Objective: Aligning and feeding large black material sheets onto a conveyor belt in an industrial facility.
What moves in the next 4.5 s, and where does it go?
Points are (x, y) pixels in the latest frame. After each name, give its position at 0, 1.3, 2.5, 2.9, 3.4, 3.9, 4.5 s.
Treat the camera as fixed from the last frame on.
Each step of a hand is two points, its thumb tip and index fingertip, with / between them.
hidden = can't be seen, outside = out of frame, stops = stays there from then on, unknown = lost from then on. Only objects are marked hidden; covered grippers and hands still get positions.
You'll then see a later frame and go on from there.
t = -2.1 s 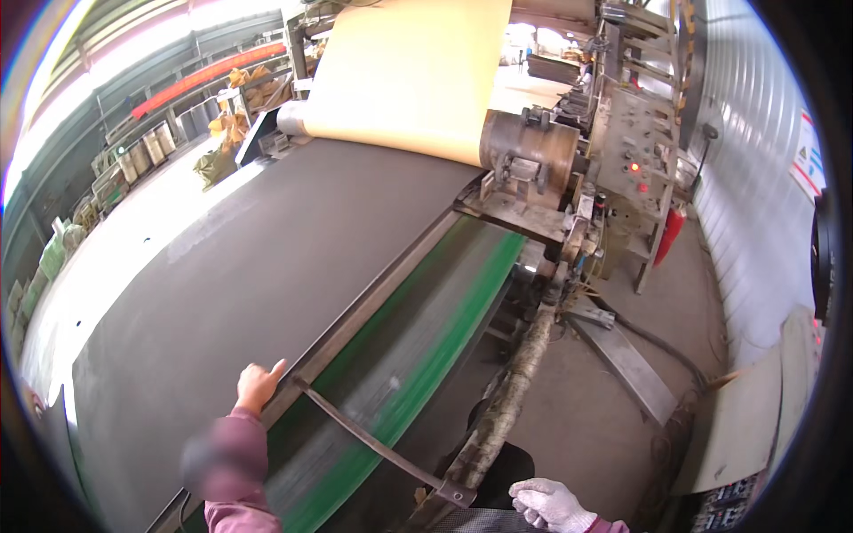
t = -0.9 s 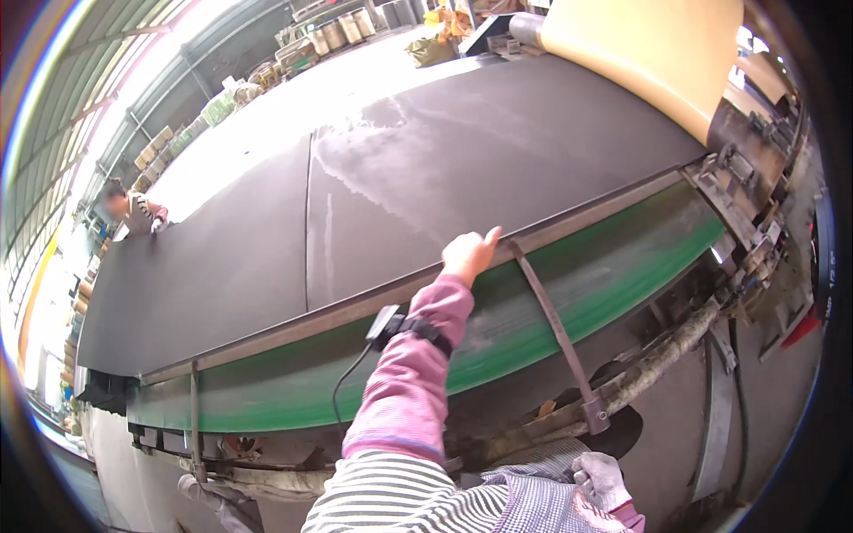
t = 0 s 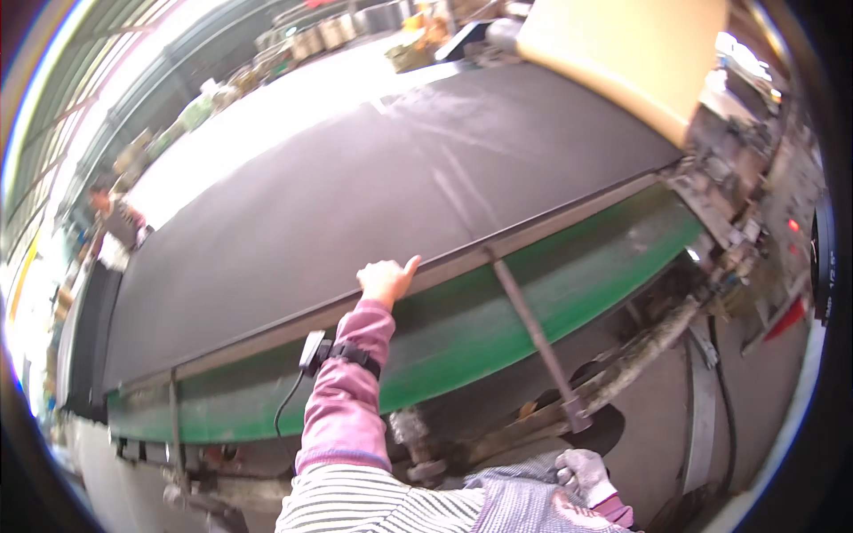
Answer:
large black sheet: (280, 240) (460, 159) (504, 159) (464, 163) (491, 165) (531, 148) (531, 148)
large black sheet: hidden hidden hidden (191, 280) (191, 280) (262, 233) (342, 202)
left hand: (415, 259)/(391, 277) (357, 289)/(360, 280) (366, 261)/(356, 260) (308, 291)/(315, 279) (444, 263)/(418, 265) (274, 303)/(261, 320) (412, 252)/(409, 261)
right hand: (567, 457)/(564, 465) (566, 454)/(557, 465) (608, 453)/(606, 454) (604, 441)/(606, 442) (559, 459)/(556, 465) (563, 455)/(557, 461) (556, 455)/(549, 463)

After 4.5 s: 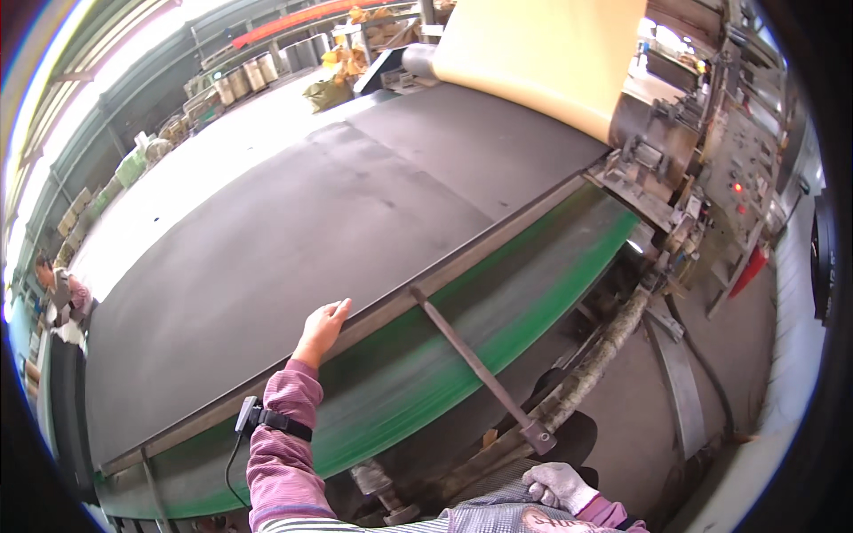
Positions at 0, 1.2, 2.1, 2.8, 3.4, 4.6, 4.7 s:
large black sheet: (260, 266) (391, 203) (389, 215) (441, 176) (543, 115) stops
large black sheet: hidden (116, 318) (116, 318) (116, 318) (219, 299) (325, 227) (336, 225)
left hand: (345, 301)/(344, 310) (403, 283)/(375, 298) (259, 363)/(263, 345) (411, 283)/(383, 297) (260, 336)/(257, 341) (246, 351)/(245, 369) (270, 343)/(266, 361)

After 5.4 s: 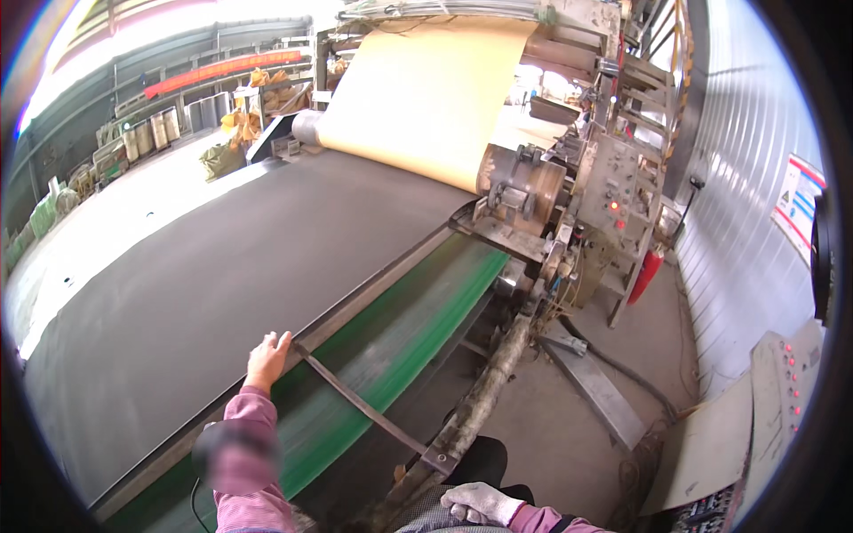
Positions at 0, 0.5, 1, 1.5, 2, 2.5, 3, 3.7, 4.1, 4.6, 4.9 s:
large black sheet: (227, 293) (216, 306) (245, 296) (280, 271) (280, 271) (280, 271) (280, 271) hidden hidden hidden hidden
large black sheet: hidden hidden hidden (70, 407) (118, 360) (152, 331) (206, 298) (248, 254) (243, 256) (242, 263) (264, 246)
left hand: (284, 346)/(268, 342) (215, 384)/(199, 375) (214, 387)/(197, 379) (147, 431)/(145, 447) (206, 394)/(199, 406) (264, 349)/(262, 349) (164, 428)/(163, 442) (297, 340)/(275, 353) (304, 337)/(302, 328) (204, 404)/(198, 419) (248, 372)/(234, 391)

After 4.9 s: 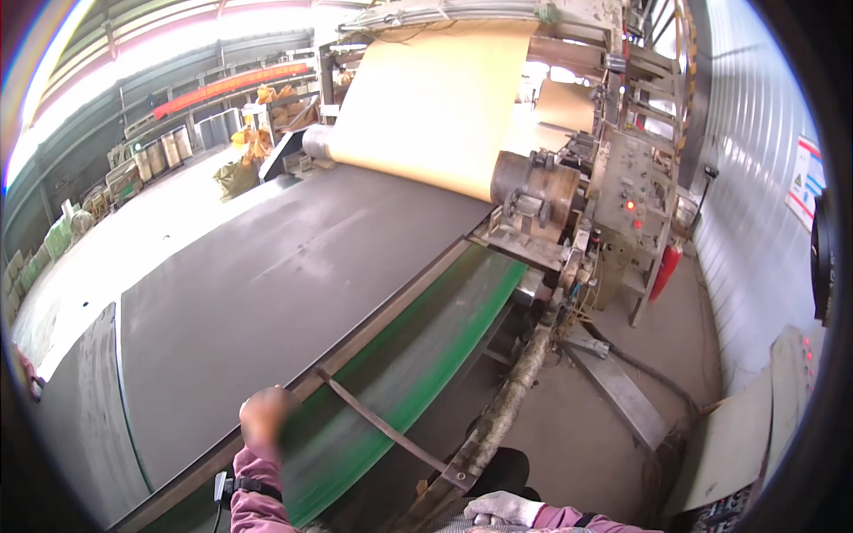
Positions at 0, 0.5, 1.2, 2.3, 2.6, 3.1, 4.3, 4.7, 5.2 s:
large black sheet: (280, 280) (317, 262) (406, 193) (406, 193) (406, 193) hidden hidden hidden hidden
large black sheet: (80, 420) (80, 420) (149, 387) (225, 319) (242, 298) (246, 303) (317, 270) (320, 261) (342, 249)
large black sheet: hidden hidden hidden hidden hidden hidden (108, 403) (108, 403) (154, 382)
left hand: (271, 391)/(257, 409) (238, 418)/(235, 427) (269, 368)/(265, 367) (188, 440)/(190, 456) (253, 410)/(241, 424) (313, 358)/(304, 370) (203, 419)/(202, 425) (289, 387)/(280, 381) (243, 379)/(241, 384)

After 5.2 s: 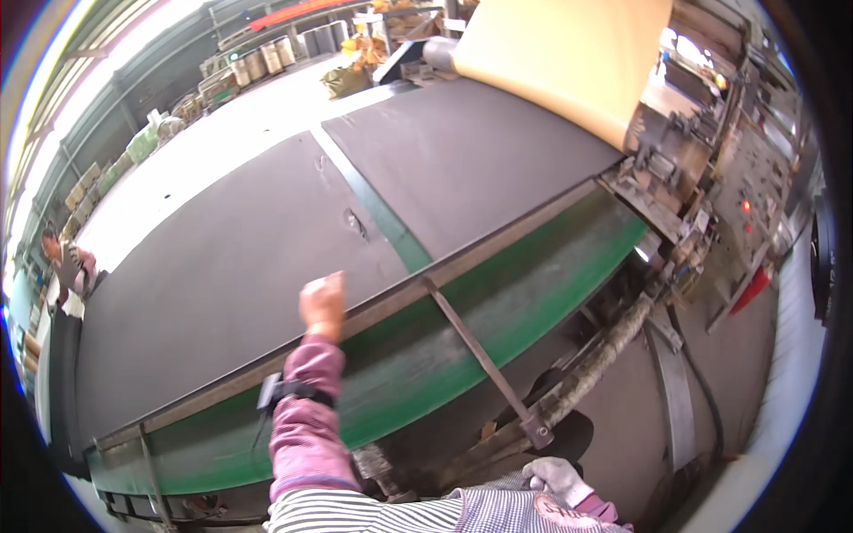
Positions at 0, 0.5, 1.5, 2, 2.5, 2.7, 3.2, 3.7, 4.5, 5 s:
large black sheet: (233, 273) (293, 243) (358, 198) (386, 198) (392, 192) (407, 185) (444, 177) (459, 164) stops
large black sheet: hidden hidden hidden (109, 328) (109, 328) (109, 328) (109, 328) (235, 266) (313, 225) (341, 205)
left hand: (335, 278)/(331, 283) (293, 317)/(286, 332) (372, 298)/(352, 308) (370, 295)/(368, 283) (342, 308)/(329, 321) (373, 297)/(361, 303) (329, 317)/(320, 326) (434, 268)/(417, 269) (297, 321)/(285, 335) (245, 332)/(244, 351)

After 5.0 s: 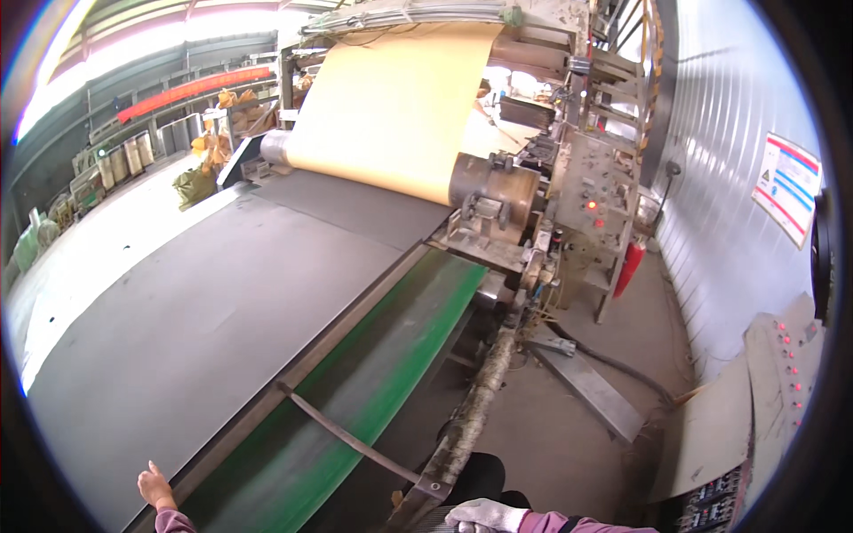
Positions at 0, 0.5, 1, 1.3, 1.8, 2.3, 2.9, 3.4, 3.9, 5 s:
large black sheet: (187, 326) (198, 321) (234, 301) (223, 299) (249, 282) (262, 284) (290, 262) (290, 262) (290, 262) hidden
large black sheet: hidden hidden hidden (113, 464) (113, 464) (113, 464) (106, 400) (153, 357) (199, 319) (202, 320)
left hand: (146, 461)/(153, 480) (222, 421)/(210, 435) (261, 376)/(258, 381) (169, 448)/(167, 435) (212, 428)/(204, 431) (224, 418)/(211, 428) (155, 438)/(156, 444) (194, 432)/(191, 446) (155, 452)/(153, 465) (296, 353)/(285, 348)
right hand: (454, 512)/(452, 523) (453, 511)/(451, 521) (472, 470)/(458, 461) outside outside/(563, 522) (603, 427)/(600, 420) (498, 506)/(494, 514) (436, 521)/(440, 529) outside (632, 501)/(626, 508)

